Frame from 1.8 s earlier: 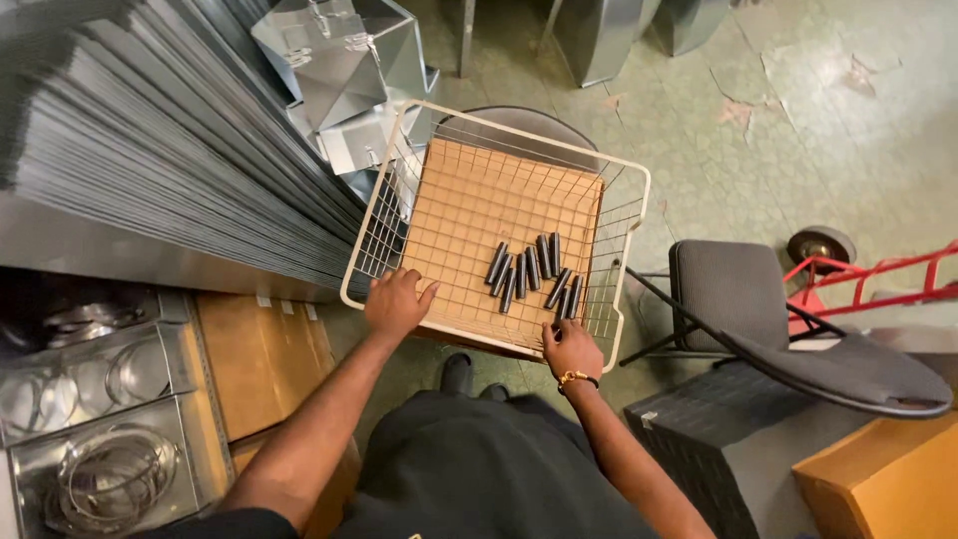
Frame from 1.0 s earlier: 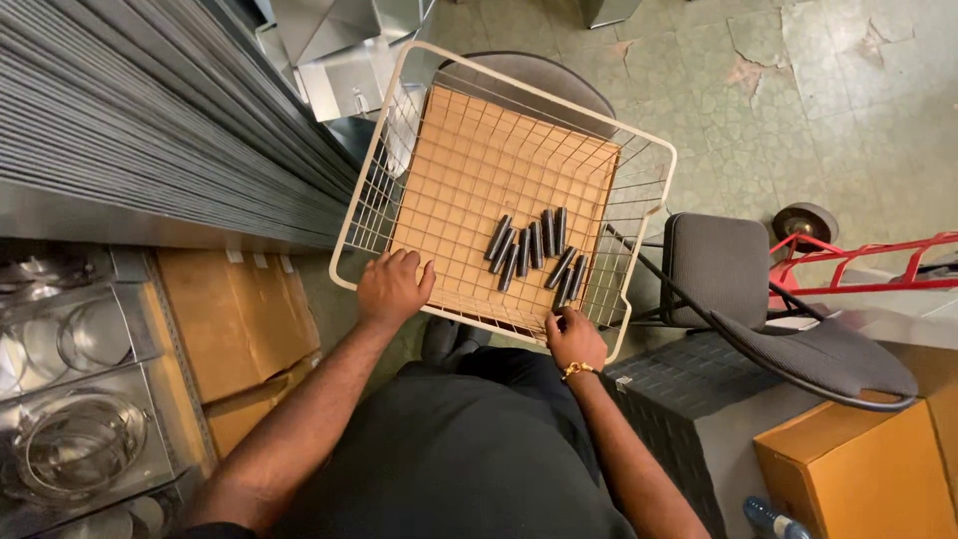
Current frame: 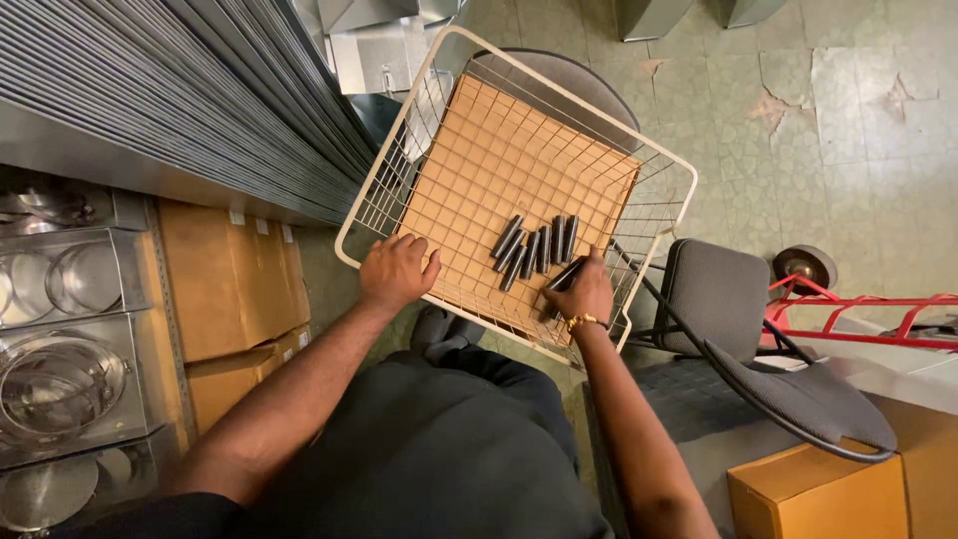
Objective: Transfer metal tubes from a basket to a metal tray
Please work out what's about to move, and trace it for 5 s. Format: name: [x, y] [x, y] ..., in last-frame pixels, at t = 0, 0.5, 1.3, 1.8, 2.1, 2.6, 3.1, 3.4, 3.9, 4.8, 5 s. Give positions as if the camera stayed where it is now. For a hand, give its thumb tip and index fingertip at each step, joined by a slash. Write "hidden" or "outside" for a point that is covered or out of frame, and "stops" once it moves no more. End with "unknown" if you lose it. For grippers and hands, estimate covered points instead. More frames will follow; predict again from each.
white wire basket: [518, 201] [513, 205] [522, 227] stops
dark metal tube: [566, 274] [540, 288] [422, 366] outside outside outside outside hidden hidden hidden hidden
left hand: [438, 255]/[420, 258] [435, 253]/[419, 254] [427, 395]/[425, 360] outside outside outside outside outside [283, 465]/[259, 466] [418, 358]/[411, 343] [410, 333]/[401, 321]
right hand: [541, 298]/[593, 248] [510, 316]/[602, 263] [436, 456]/[471, 424] outside/[366, 503] [316, 532]/[287, 478] outside/[65, 526] outside/[127, 500] outside/[244, 471] [469, 448]/[511, 383] [555, 289]/[568, 305] [563, 282]/[569, 295]

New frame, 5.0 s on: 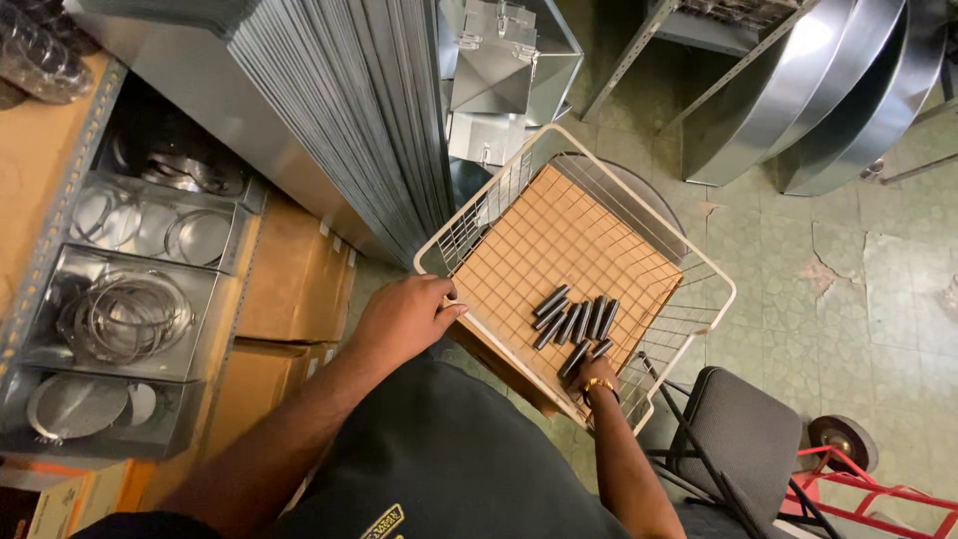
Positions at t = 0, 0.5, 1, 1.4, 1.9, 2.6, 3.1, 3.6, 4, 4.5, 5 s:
dark metal tube: [596, 352] [598, 334] [425, 410] [136, 476] outside outside outside hidden hidden hidden hidden
dark metal tube: [573, 358] [573, 358] [573, 358] [573, 358] [573, 358] [573, 358] [573, 358] [573, 358] [573, 358] [553, 341] [432, 386]
left hand: [457, 310]/[452, 301] [491, 345]/[492, 335] [430, 437]/[431, 412] [179, 465]/[172, 436] outside outside outside [216, 340]/[209, 322] [358, 345]/[353, 326] [379, 361]/[372, 338] [406, 389]/[392, 339]
right hand: [588, 351]/[591, 367] [608, 342]/[587, 354] [457, 429]/[462, 415] [332, 483]/[345, 475] outside outside [27, 366]/[77, 374] [415, 333]/[427, 340] [567, 326]/[561, 338] [532, 342]/[543, 352] [470, 353]/[462, 369]

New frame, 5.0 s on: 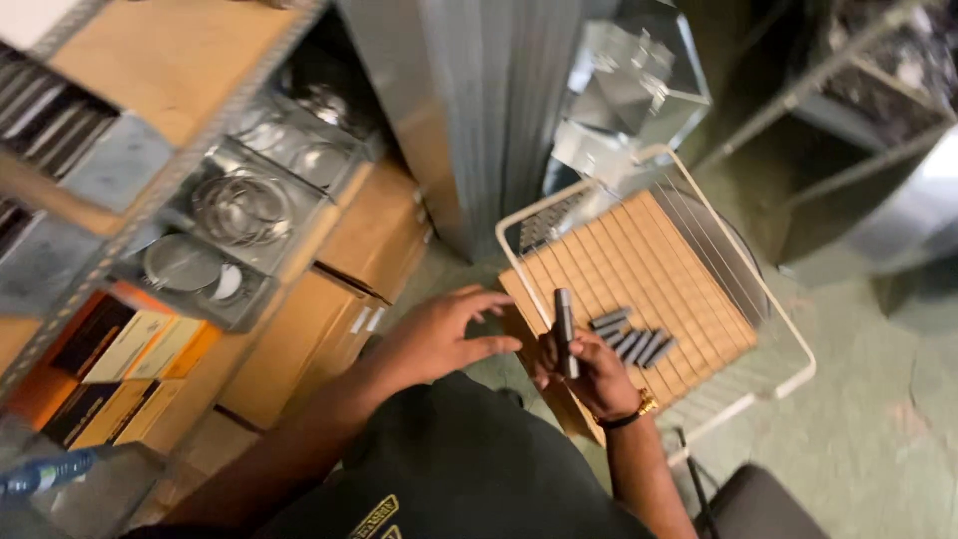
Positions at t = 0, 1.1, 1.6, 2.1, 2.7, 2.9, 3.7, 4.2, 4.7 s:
dark metal tube: [564, 332] outside hidden hidden hidden hidden hidden hidden hidden
dark metal tube: [662, 352] [662, 352] [662, 352] [662, 352] [662, 352] [655, 352] [637, 317] [390, 267] outside
left hand: [514, 343]/[508, 298] outside outside [132, 163]/[138, 140] [498, 315]/[504, 311] [501, 329]/[507, 326] [509, 325]/[515, 317] [415, 294]/[416, 266] outside
right hand: [568, 341]/[553, 355] [279, 196]/[274, 173] [281, 188]/[276, 180] [427, 237]/[416, 243] [643, 348]/[645, 367] [646, 346]/[655, 367] [625, 335]/[618, 334] [428, 305]/[429, 293] [332, 248]/[325, 211]

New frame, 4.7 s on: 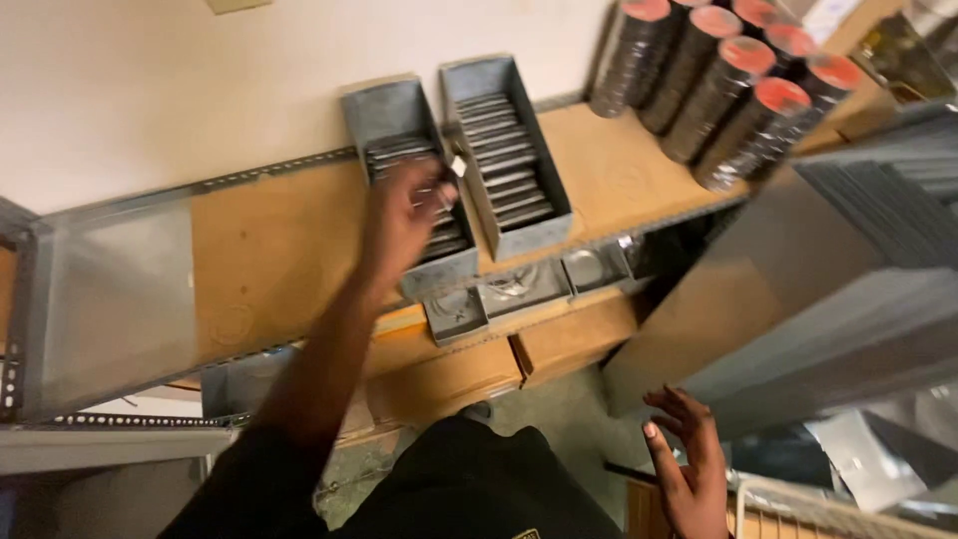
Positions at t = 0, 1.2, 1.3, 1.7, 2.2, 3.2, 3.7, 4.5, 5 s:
dark metal tube: [442, 177] [383, 112] hidden hidden hidden hidden hidden hidden hidden
left hand: [453, 190]/[451, 173] [398, 141]/[396, 137] [427, 150]/[429, 148] [645, 410]/[659, 400] outside outside outside outside outside
right hand: [650, 430]/[665, 394] [653, 411]/[670, 380] [672, 440]/[680, 402] outside/[742, 526] outside outside outside outside outside

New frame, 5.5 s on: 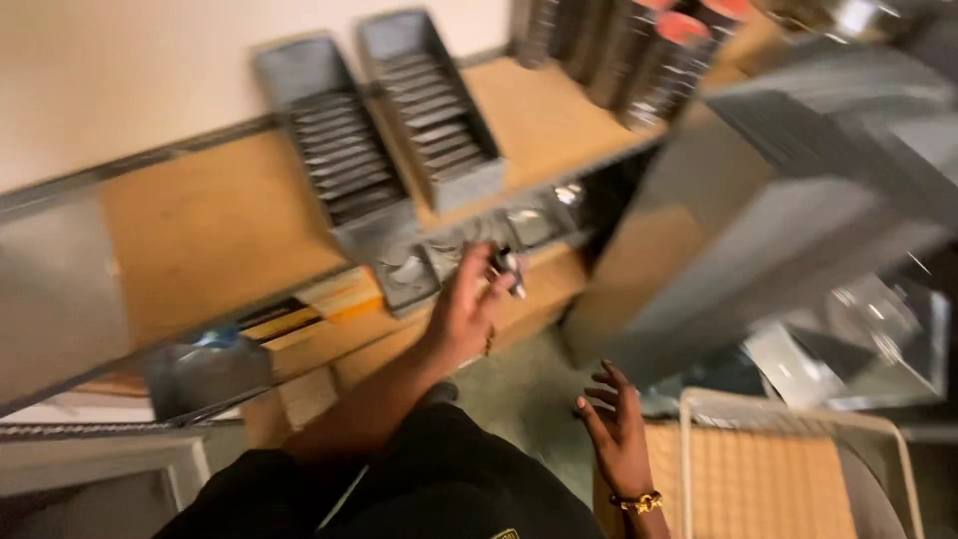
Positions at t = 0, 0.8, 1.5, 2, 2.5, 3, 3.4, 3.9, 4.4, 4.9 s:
dark metal tube: [509, 271] [388, 187] [381, 201] hidden hidden hidden hidden hidden hidden hidden
dark metal tube: outside outside outside outside outside outside outside outside [607, 369] [362, 161]
left hand: [504, 282]/[507, 263] [390, 192]/[381, 188] [393, 210]/[391, 200] [382, 201]/[414, 190] [651, 425]/[659, 425] outside/[701, 538] outside/[684, 530] outside [598, 375]/[600, 380] [362, 172]/[350, 170]
right hand: [579, 405]/[602, 366] [463, 288]/[493, 250] [489, 300]/[487, 269] [532, 342]/[533, 310] [678, 510]/[709, 498] outside outside outside [702, 502]/[710, 477] [630, 395]/[643, 376]

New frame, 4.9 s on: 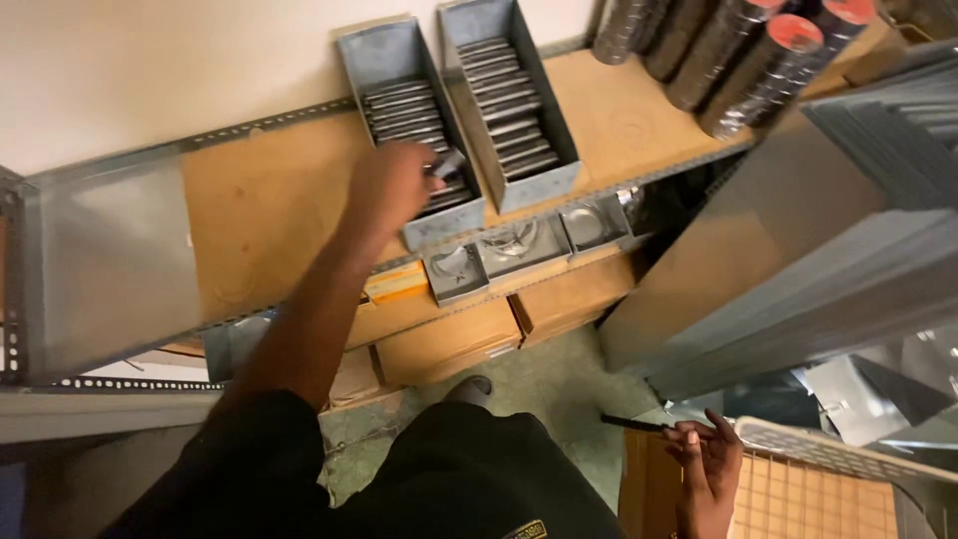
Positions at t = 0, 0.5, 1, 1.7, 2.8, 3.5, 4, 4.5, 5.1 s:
dark metal tube: [439, 166] [491, 199] hidden hidden hidden hidden hidden hidden hidden
dark metal tube: hidden hidden hidden outside [625, 392] [438, 158] [435, 174] hidden hidden
left hand: [436, 176]/[424, 173] [500, 222]/[497, 213] [650, 437]/[669, 424] [674, 526]/[687, 511] [629, 399]/[635, 388] [439, 170]/[426, 161] [442, 179]/[430, 185] [649, 432]/[666, 432] outside
right hand: [695, 435]/[709, 414] [708, 479]/[719, 461] outside outside [635, 429]/[635, 406] [672, 385]/[662, 392] [726, 423]/[704, 446] outside outside

